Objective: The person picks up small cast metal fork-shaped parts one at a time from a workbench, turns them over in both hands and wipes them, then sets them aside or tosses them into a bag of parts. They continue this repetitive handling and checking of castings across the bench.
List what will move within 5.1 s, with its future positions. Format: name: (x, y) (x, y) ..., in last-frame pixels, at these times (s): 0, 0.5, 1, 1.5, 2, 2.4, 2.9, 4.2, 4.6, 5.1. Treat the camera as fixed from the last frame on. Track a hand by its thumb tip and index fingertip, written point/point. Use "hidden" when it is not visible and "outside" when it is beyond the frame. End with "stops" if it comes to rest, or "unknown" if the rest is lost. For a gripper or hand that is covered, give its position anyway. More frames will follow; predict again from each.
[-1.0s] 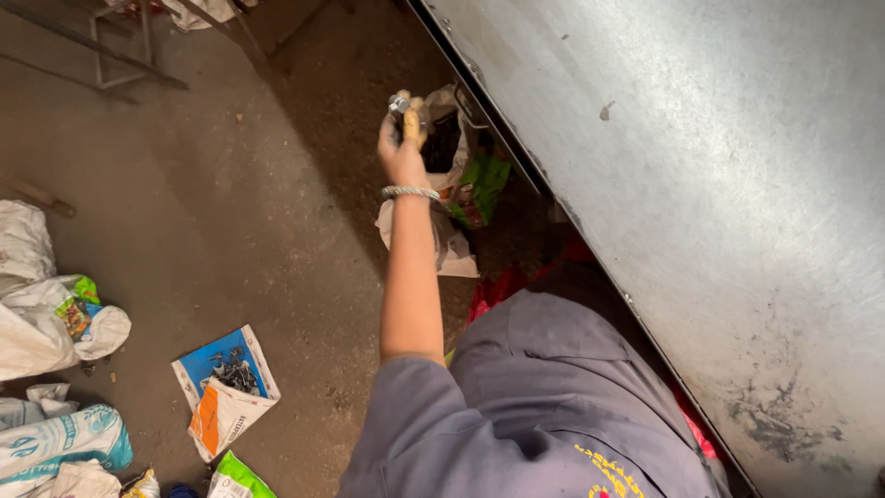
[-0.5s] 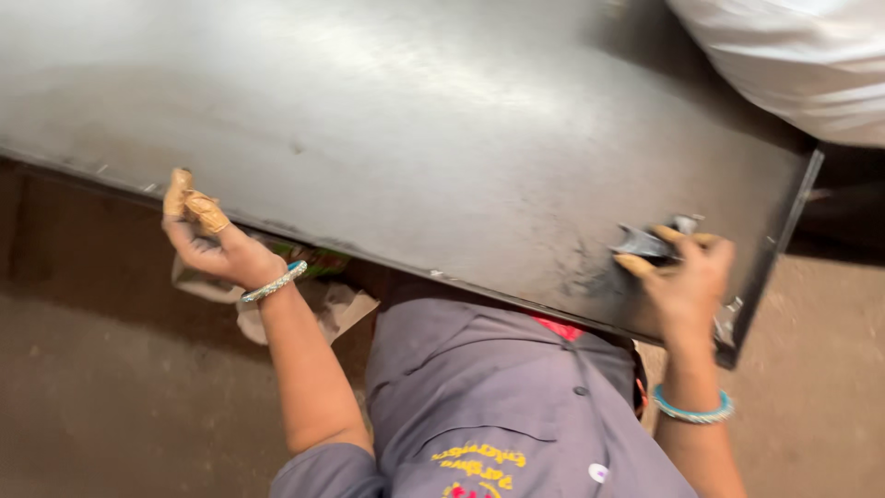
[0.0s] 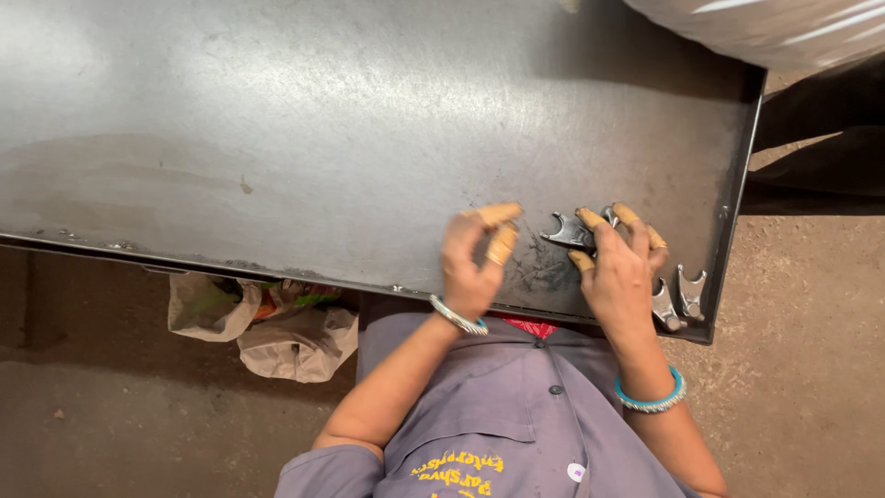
fork-shaped metal casting: (571, 232) (564, 264) (571, 269) (567, 271) (564, 274) (557, 275) (551, 275) (671, 216) (669, 227) (669, 227)
fork-shaped metal casting: (610, 217) (610, 217) (610, 217) (610, 217) (610, 217) (610, 217) (610, 217) (612, 249) (589, 268) (586, 273)
left hand: (503, 231)/(507, 213) (523, 265)/(520, 241) (541, 271)/(544, 247) (538, 273)/(539, 255) (530, 261)/(541, 247) (531, 268)/(536, 255) (524, 262)/(537, 251) (568, 246)/(577, 232) (547, 247)/(560, 247) (537, 256)/(547, 258)
right hand: (574, 255)/(589, 219) (576, 279)/(603, 258) (601, 280)/(586, 266) (611, 283)/(588, 270) (563, 298)/(597, 279) (559, 296)/(597, 278) (564, 301)/(599, 283) (645, 248)/(673, 227) (593, 278)/(593, 255) (605, 270)/(593, 264)

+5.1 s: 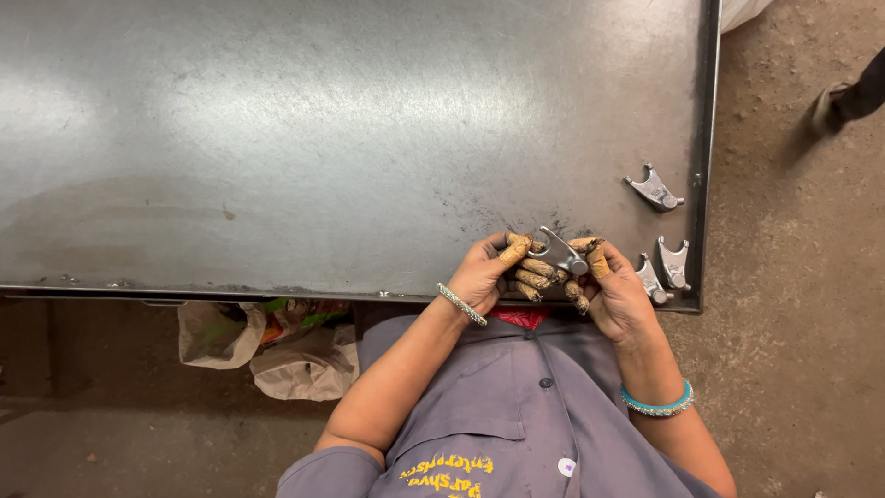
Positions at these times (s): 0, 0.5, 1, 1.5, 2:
fork-shaped metal casting: (560, 253) (552, 265) (675, 171) (661, 164) (655, 202)
left hand: (521, 244)/(533, 246) (521, 268)/(521, 251) (513, 270)/(523, 254) (521, 255)/(531, 242) (545, 263)/(553, 246)
right hand: (594, 251)/(582, 247) (558, 280)/(564, 263) (654, 190)/(685, 179) (636, 192)/(663, 170) (654, 218)/(666, 205)

